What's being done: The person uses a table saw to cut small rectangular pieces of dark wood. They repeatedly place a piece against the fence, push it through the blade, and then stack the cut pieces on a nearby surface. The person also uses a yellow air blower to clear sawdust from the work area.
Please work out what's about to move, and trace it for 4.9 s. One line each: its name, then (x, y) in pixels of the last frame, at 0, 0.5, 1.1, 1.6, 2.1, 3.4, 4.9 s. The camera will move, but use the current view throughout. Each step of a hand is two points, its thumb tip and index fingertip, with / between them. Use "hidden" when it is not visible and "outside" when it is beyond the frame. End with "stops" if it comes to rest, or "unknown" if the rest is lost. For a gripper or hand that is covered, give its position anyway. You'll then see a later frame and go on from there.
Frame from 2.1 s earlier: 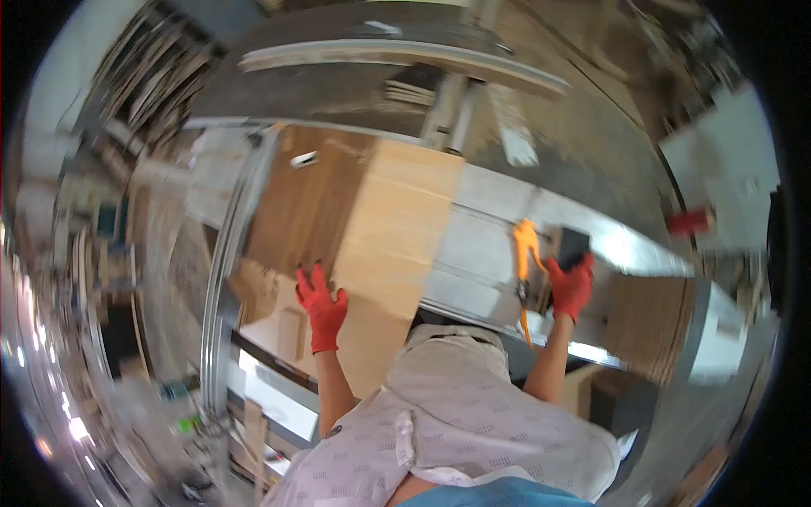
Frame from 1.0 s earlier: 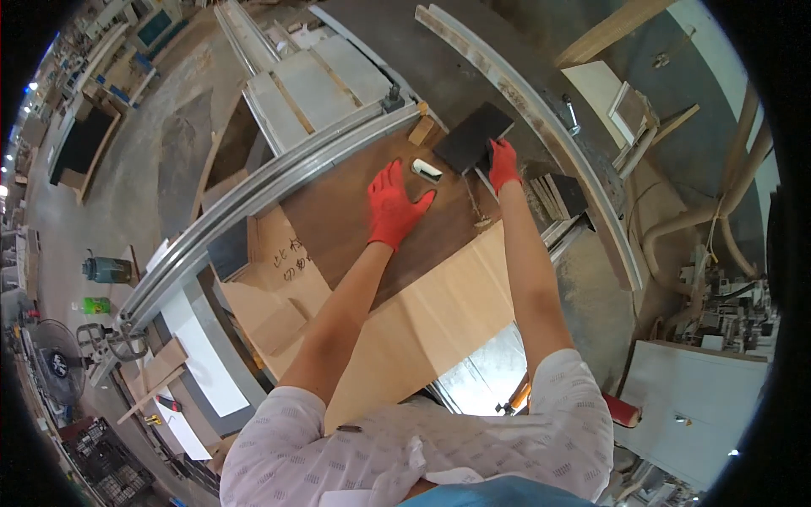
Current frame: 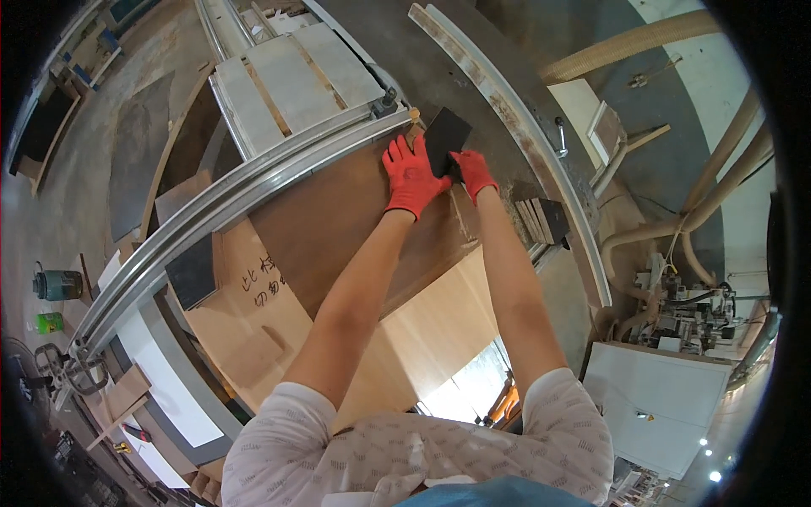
dark wood board: (445, 139) (438, 134) (422, 123) (417, 119) (411, 122) (413, 136) (286, 362)
sliding saw table with fence and wooden jig: (361, 228) (363, 224) (357, 216) (356, 211) (353, 206) (355, 214) (379, 240)
left hand: (448, 175)/(417, 132) (437, 172)/(409, 137) (426, 163)/(395, 130) (421, 155)/(391, 125) (418, 153)/(387, 125) (428, 161)/(396, 129) (297, 375)/(267, 365)
right hand: (451, 154)/(462, 150) (257, 172)/(265, 141) (252, 172)/(258, 141) unknown

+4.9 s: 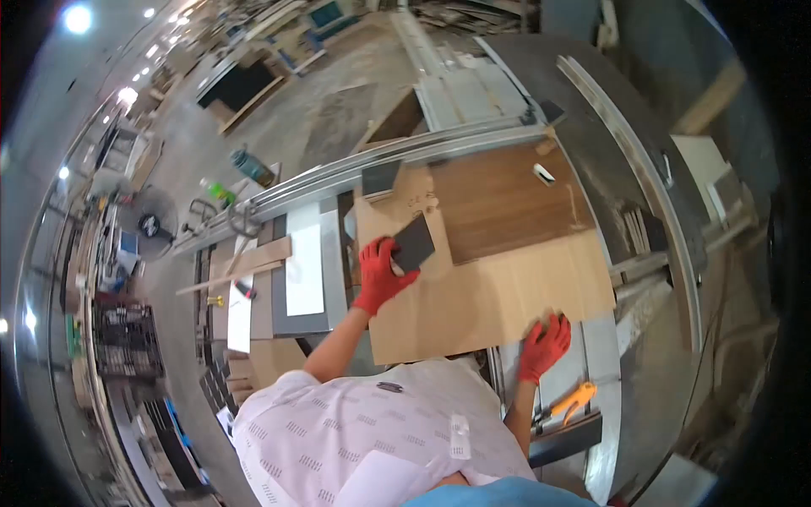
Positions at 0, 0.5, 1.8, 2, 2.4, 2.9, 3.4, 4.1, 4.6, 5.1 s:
dark wood board: (412, 243) (375, 185) (365, 185) stops
sliding saw table with fence and wooden jig: (507, 203) (501, 202) (496, 198) (501, 196) (492, 198) stops
left hand: (413, 271)/(397, 246) (366, 205)/(367, 175) (433, 304)/(418, 285) (433, 302)/(419, 286) (431, 303)/(418, 288) (415, 309)/(403, 291) (420, 306)/(411, 287) stops
right hand: (540, 322)/(555, 313) (540, 322)/(555, 311) (529, 314)/(533, 301) (525, 317)/(526, 304) (524, 319)/(523, 306) (533, 320)/(545, 309) stops

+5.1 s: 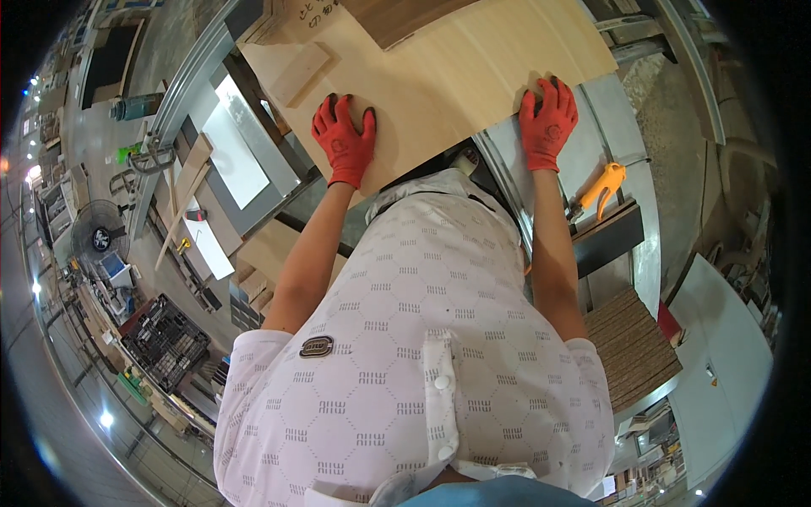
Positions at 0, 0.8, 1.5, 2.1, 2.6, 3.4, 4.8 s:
dark wood board: (608, 238) (625, 231) (558, 74) outside outside outside outside
sliding saw table with fence and wooden jig: (412, 10) (412, 10) (412, 10) (412, 10) (412, 10) (412, 10) outside
left hand: (371, 113)/(349, 96) (363, 113)/(344, 96) (521, 125)/(521, 60) outside outside outside outside
right hand: (527, 93)/(541, 80) (607, 219)/(627, 230) (564, 88)/(587, 78) outside outside outside outside

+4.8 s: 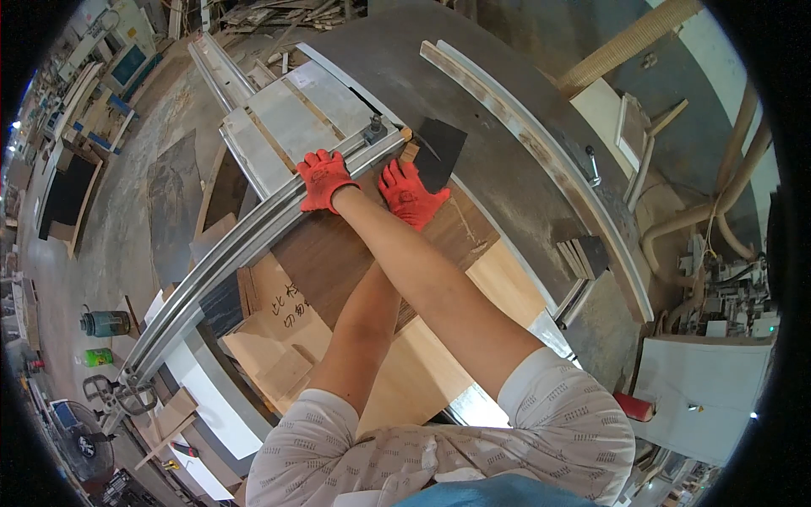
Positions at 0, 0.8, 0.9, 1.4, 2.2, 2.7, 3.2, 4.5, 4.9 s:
dark wood board: (437, 157) (438, 158) (437, 158) (434, 168) (432, 178) (479, 250) (232, 352) hidden (216, 317)
sliding saw table with fence and wooden jig: (380, 247) (382, 248) (381, 248) (383, 248) (369, 265) (378, 264) (387, 270) (395, 266) (384, 258)
left hand: (445, 189)/(413, 164) (445, 188)/(412, 164) (444, 188)/(413, 165) (448, 189)/(415, 165) (448, 201)/(413, 175) (480, 276)/(459, 249) (261, 362)/(224, 354) (283, 273)/(254, 225) (301, 183)/(284, 181)
right hand: (306, 209)/(305, 170) (306, 205)/(305, 171) (306, 205)/(305, 171) (310, 206)/(307, 171) (357, 254)/(356, 220) (453, 366)/(459, 353) (453, 361)/(458, 351) (450, 360)/(455, 350) (520, 272)/(521, 263)

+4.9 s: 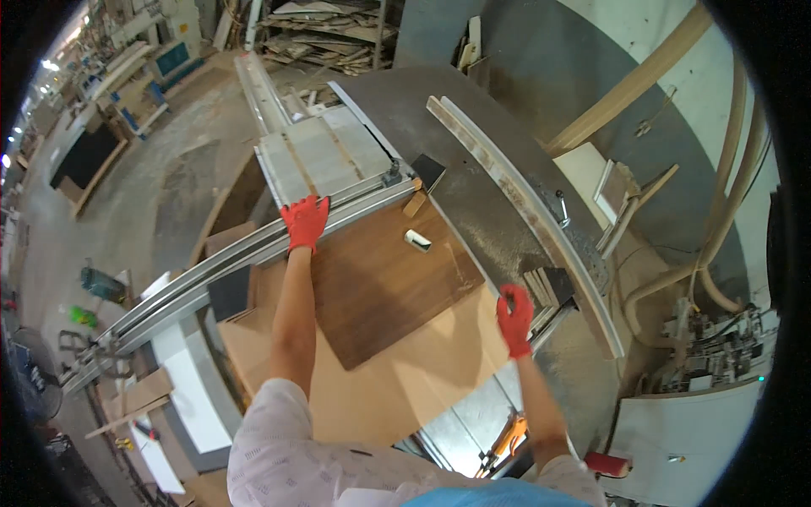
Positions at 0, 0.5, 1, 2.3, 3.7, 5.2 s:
dark wood board: hidden hidden hidden hidden (554, 436) (457, 218)
small dark wood offcut: hidden hidden (459, 189) (568, 291) hidden hidden
small dark wood offcut: (427, 170) (440, 173) (459, 181) (569, 276) stops
left hand: (331, 202)/(316, 199) (338, 205)/(325, 200) (340, 204)/(325, 200) (327, 199)/(312, 190) (356, 257)/(348, 232) (455, 245)/(427, 217)
right hand: (502, 300)/(503, 292) (477, 184)/(444, 160) (482, 199)/(467, 170) (575, 335)/(604, 323) (543, 444)/(538, 424) (449, 230)/(457, 235)

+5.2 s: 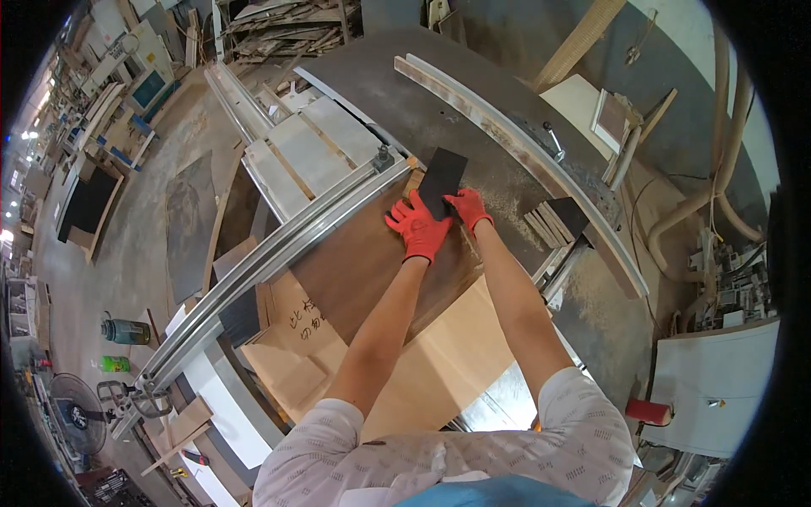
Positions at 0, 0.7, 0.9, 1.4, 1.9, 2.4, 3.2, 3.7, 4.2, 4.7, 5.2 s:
dark wood board: (441, 183) (439, 180) (435, 178) (430, 175) (426, 169) (422, 166) (421, 173) (420, 174) (422, 179) (428, 188) (461, 205)
sliding saw table with fence and wooden jig: (378, 273) (386, 270) (384, 269) (380, 267) (379, 259) (376, 254) (376, 251) (377, 259) (376, 261) (378, 271) (391, 260)
left hand: (445, 212)/(408, 190) (449, 210)/(416, 185) (446, 209)/(412, 184) (439, 207)/(409, 184) (436, 200)/(405, 178) (433, 197)/(402, 176) (431, 195)/(401, 175) (436, 195)/(402, 172) (439, 198)/(405, 175) (447, 210)/(411, 185) (476, 232)/(442, 204)
right hand: (438, 195)/(448, 198) (314, 237)/(309, 206) (313, 241)/(308, 206) (307, 243)/(305, 201) (306, 238)/(304, 197) (305, 234)/(302, 194) (306, 232)/(303, 194) (309, 234)/(303, 191) (311, 237)/(306, 193) (323, 252)/(318, 215) (465, 392)/(471, 374)

